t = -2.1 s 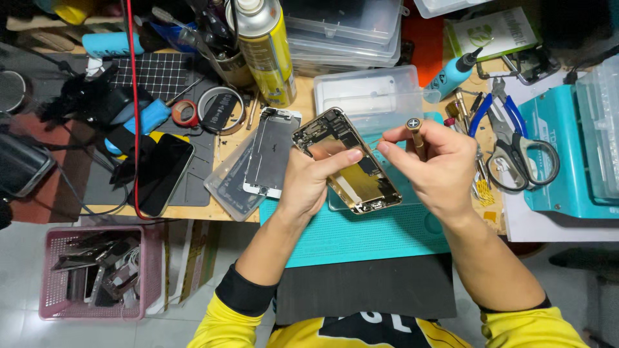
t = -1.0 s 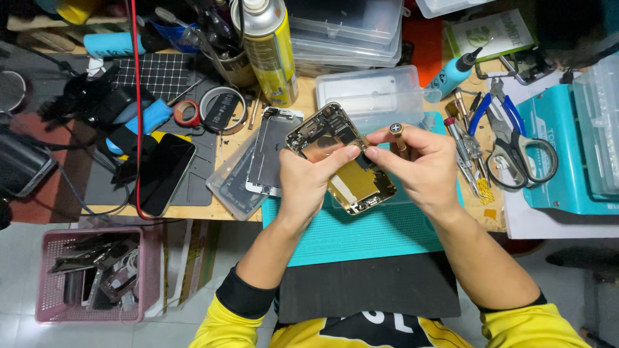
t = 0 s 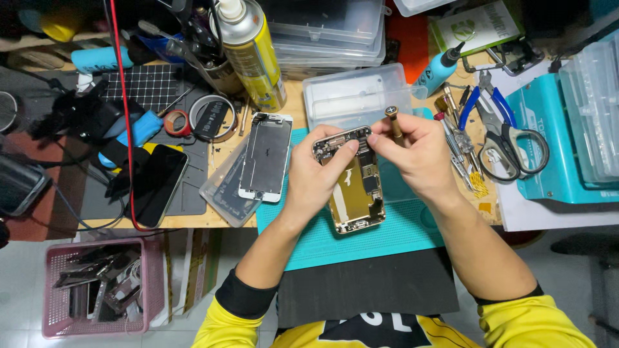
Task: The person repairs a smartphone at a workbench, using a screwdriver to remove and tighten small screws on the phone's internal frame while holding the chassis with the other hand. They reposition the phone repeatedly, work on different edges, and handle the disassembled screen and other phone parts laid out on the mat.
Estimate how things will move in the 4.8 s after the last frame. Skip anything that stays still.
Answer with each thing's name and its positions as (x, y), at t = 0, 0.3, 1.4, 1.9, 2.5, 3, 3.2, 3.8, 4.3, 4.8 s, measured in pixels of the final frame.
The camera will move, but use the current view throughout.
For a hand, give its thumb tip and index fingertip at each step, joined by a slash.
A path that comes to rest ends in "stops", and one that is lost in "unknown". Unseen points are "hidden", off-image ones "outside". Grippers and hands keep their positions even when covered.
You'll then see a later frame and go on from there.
opened gold smartphone chassis: (349, 181) (349, 182) (355, 175) (319, 167) (323, 169) (300, 168) (289, 168) (318, 157) (346, 139) (339, 130)
gold precision screwdriver: (397, 129) (393, 131) (451, 122) (442, 135) (389, 157) (379, 159) (373, 159) (406, 137) (404, 131) (408, 136)
left hand: (354, 145)/(350, 141) (358, 146)/(352, 143) (360, 140)/(354, 128) (321, 129)/(315, 115) (324, 132)/(318, 118) (293, 130)/(286, 116) (280, 130)/(273, 116) (292, 127)/(293, 116) (338, 141)/(333, 114) (347, 151)/(348, 135)
right hand: (371, 138)/(372, 133) (370, 143)/(371, 140) (448, 121)/(430, 128) (430, 129)/(417, 147) (379, 161)/(387, 157) (369, 165)/(370, 158) (363, 164)/(363, 156) (398, 124)/(381, 145) (387, 138)/(380, 136) (379, 150)/(385, 123)

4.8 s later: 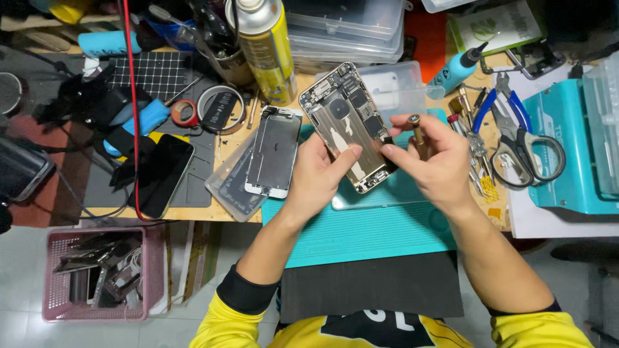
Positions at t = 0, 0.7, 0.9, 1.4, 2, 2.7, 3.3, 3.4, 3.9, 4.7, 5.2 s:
opened gold smartphone chassis: (348, 128) (344, 122) (333, 113) (325, 122) (324, 89) (294, 90) (294, 105) (295, 106) (303, 108) (353, 109) (352, 110)
gold precision screwdriver: (419, 136) (416, 130) (415, 134) (408, 134) (422, 139) (392, 146) (401, 137) (401, 137) (431, 131) (453, 130) (450, 136)
left hand: (355, 149)/(357, 133) (349, 142)/(349, 128) (341, 134)/(343, 122) (361, 144)/(366, 141) (364, 125)/(361, 120) (328, 123)/(319, 120) (326, 132)/(330, 121) (325, 133)/(333, 124) (330, 150)/(272, 105) (382, 162)/(380, 148) (379, 160)/(378, 153)
right hand: (388, 150)/(396, 122) (395, 145)/(394, 131) (396, 145)/(396, 134) (389, 142)/(389, 135) (437, 109)/(404, 131) (376, 152)/(380, 144) (392, 146)/(412, 109) (391, 147)/(410, 109) (420, 140)/(453, 99) (428, 137)/(480, 93) (422, 143)/(477, 100)

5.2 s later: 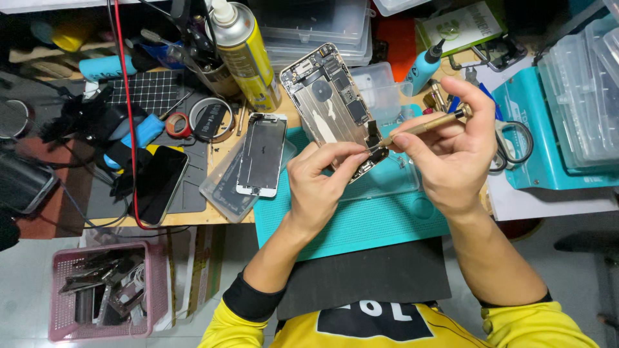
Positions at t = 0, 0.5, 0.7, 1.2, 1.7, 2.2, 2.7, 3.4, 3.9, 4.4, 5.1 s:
opened gold smartphone chassis: (333, 110) (333, 112) (332, 112) (323, 105) (317, 102) (316, 100) (311, 102) (302, 102) (312, 100) (319, 91) (260, 102)
gold precision screwdriver: (426, 127) (419, 135) (412, 139) (413, 139) (404, 150) (399, 150) (397, 141) (385, 141) (393, 134) (434, 135) (405, 135)
left hand: (362, 155)/(360, 148) (361, 154)/(359, 147) (360, 154)/(359, 146) (339, 142)/(327, 109) (336, 138)/(321, 106) (338, 137)/(321, 106) (339, 142)/(340, 122) (328, 140)/(330, 125) (339, 138)/(343, 122) (336, 135)/(346, 116) (290, 140)/(293, 122)
right hand: (401, 136)/(446, 91) (393, 145)/(434, 100) (387, 147)/(423, 102) (395, 143)/(439, 98) (382, 154)/(413, 118) (376, 152)/(407, 117) (376, 136)/(407, 105) (375, 143)/(376, 117) (382, 137)/(398, 97) (426, 141)/(429, 132) (402, 137)/(406, 129)

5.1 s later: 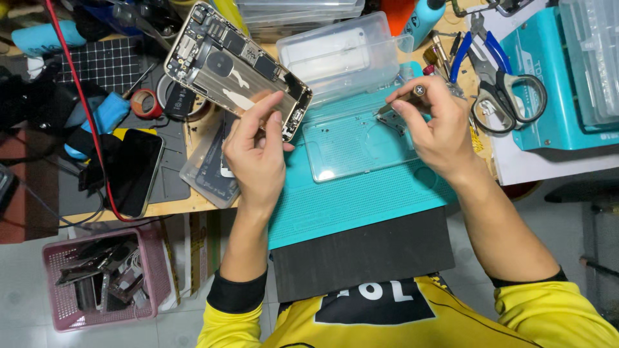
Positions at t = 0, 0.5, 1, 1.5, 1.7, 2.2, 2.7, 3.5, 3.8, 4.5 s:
opened gold smartphone chassis: (238, 72) (253, 74) (259, 75) (255, 87) (248, 87) (286, 88) (327, 75) (319, 69) (318, 70) (313, 70)
gold precision screwdriver: (402, 100) (405, 105) (388, 104) (393, 97) (387, 98) (433, 102) (445, 107) (442, 112) (440, 118) (419, 135)
left hand: (277, 114)/(278, 93) (288, 116)/(291, 96) (281, 120)/(226, 72) (281, 127)/(274, 109) (273, 126)/(236, 93) (309, 125)/(291, 83) (361, 136)/(359, 122) (357, 134)/(357, 126) (359, 134)/(353, 121) (325, 117)/(311, 76)
right hand: (399, 101)/(404, 93) (402, 96)/(404, 95) (378, 118)/(383, 111) (380, 102)/(383, 96) (375, 104)/(378, 99) (418, 112)/(432, 100) (427, 123)/(449, 101) (421, 122)/(441, 111) (417, 121)/(437, 113) (398, 142)/(414, 126)

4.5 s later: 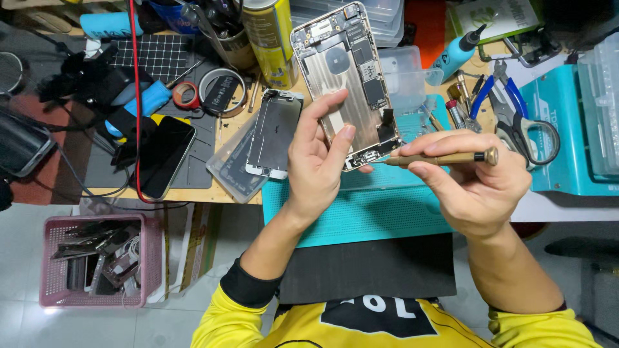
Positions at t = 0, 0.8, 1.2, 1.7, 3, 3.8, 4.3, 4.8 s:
opened gold smartphone chassis: (346, 86) (350, 85) (348, 85) (351, 86) (347, 85) (320, 80) (312, 84) (333, 88)
gold precision screwdriver: (437, 159) (431, 157) (429, 157) (430, 156) (424, 167) (403, 141) (399, 124) (415, 123)
left hand: (350, 131)/(343, 91) (358, 133)/(354, 96) (354, 134)/(350, 100) (359, 135)/(354, 100) (356, 136)/(349, 101) (343, 134)/(339, 116) (337, 130)/(329, 106) (353, 132)/(343, 102)
right hand: (416, 162)/(434, 149) (407, 161)/(422, 147) (404, 161)/(421, 145) (405, 161)/(420, 147) (394, 167)/(416, 156) (407, 148)/(435, 107) (402, 137)/(421, 87) (395, 130)/(421, 83)

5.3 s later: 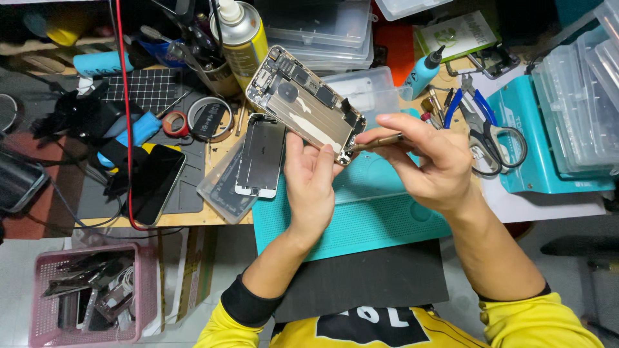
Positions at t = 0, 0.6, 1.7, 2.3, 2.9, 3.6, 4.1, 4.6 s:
opened gold smartphone chassis: (306, 105) (292, 95) (341, 117) (353, 110) (353, 111) (335, 97) (318, 104) (303, 116)
gold precision screwdriver: (382, 142) (406, 131) (423, 152) (425, 151) (427, 149) (404, 146) (376, 154) hidden
left hand: (328, 146)/(313, 114) (316, 137)/(300, 107) (332, 142)/(343, 119) (338, 130)/(354, 110) (339, 128)/(355, 110) (337, 133)/(334, 101) (335, 138)/(340, 131) (330, 142)/(341, 131)
right hand: (381, 148)/(382, 116) (404, 136)/(405, 121) (419, 156)/(431, 139) (419, 157)/(431, 140) (419, 156)/(431, 139) (386, 160)/(434, 110) (360, 157)/(365, 132) (369, 162)/(364, 144)

